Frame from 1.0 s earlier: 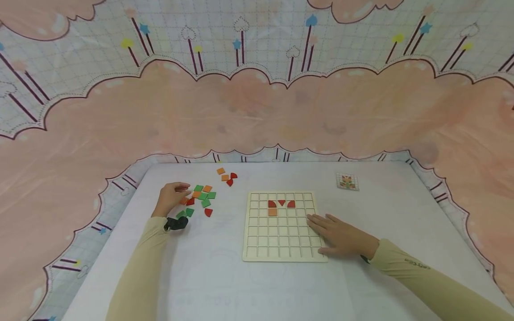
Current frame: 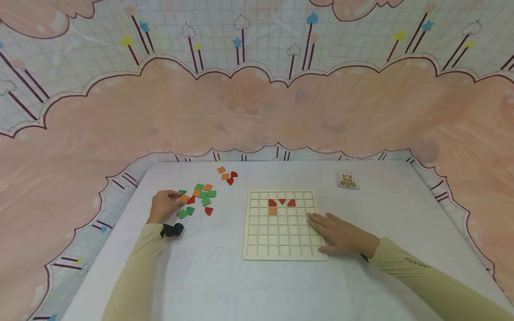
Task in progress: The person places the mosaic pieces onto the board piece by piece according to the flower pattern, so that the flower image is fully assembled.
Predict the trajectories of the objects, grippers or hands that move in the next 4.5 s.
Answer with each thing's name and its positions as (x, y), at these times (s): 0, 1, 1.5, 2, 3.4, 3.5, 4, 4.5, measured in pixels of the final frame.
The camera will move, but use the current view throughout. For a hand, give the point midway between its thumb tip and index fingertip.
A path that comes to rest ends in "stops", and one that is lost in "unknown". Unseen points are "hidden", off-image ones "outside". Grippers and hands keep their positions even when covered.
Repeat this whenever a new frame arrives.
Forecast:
orange square tile: (184, 199) (185, 199) (185, 198) (187, 194) (270, 204) (274, 206) (281, 209) (282, 210)
left hand: (178, 199) (178, 199) (178, 200) (182, 194) (264, 206) (268, 207) (277, 210) (277, 209)

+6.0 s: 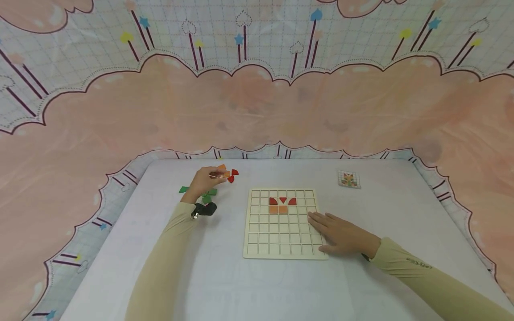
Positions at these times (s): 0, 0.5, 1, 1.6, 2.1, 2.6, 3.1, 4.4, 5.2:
orange square tile: (208, 185) (208, 185) (212, 184) (217, 184) (217, 183) (239, 185) (279, 200) (292, 209) (292, 210)
left hand: (221, 177) (202, 184) (206, 184) (212, 184) (212, 185) (234, 186) (273, 201) (287, 210) (244, 188)

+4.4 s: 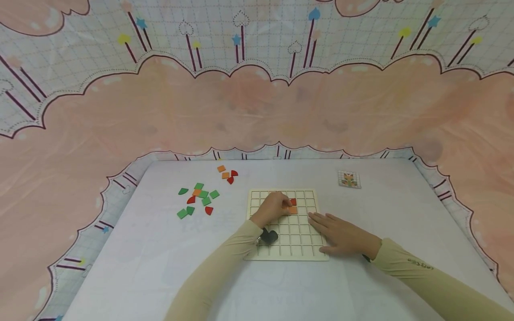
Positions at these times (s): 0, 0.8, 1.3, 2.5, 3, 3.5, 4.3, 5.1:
orange square tile: (197, 193) (197, 193) hidden (197, 194) (196, 194) (221, 191) (277, 212) (283, 219)
left hand: (287, 210) (244, 188) (199, 187) (191, 195) (190, 194) (215, 193) (271, 213) (277, 220)

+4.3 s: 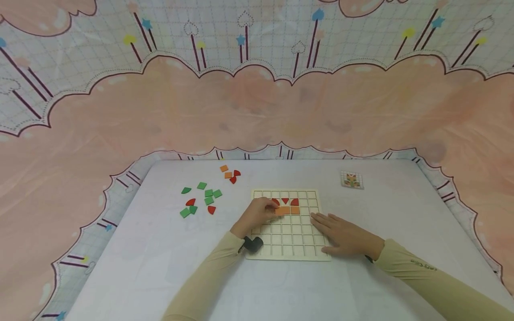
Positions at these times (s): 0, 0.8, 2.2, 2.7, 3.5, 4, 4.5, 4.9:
green quarter-circle tile: (193, 210) (193, 210) (193, 209) (199, 209) (202, 209) (203, 209) (204, 210) (224, 207)
left hand: (273, 213) (280, 219) (190, 209) (193, 210) (197, 210) (198, 210) (200, 210) (220, 208)

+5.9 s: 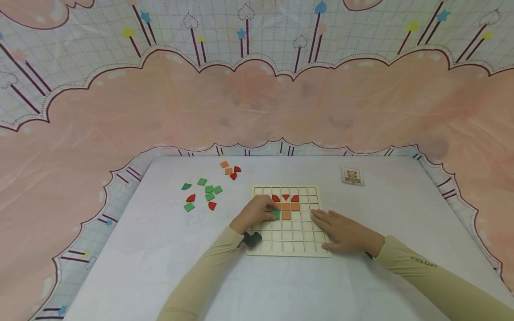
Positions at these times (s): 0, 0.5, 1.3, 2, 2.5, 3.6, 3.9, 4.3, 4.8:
left hand: (273, 214) (268, 213) (246, 200) (187, 198) (185, 200) (184, 191) stops

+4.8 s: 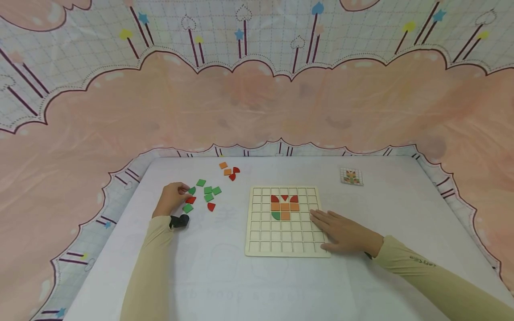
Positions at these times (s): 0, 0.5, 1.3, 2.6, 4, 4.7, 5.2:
green quarter-circle tile: (192, 190) (192, 190) (220, 193) (226, 194) (291, 212) (294, 215) (295, 215)
left hand: (185, 194) (186, 192) (213, 194) (220, 196) (286, 216) stops

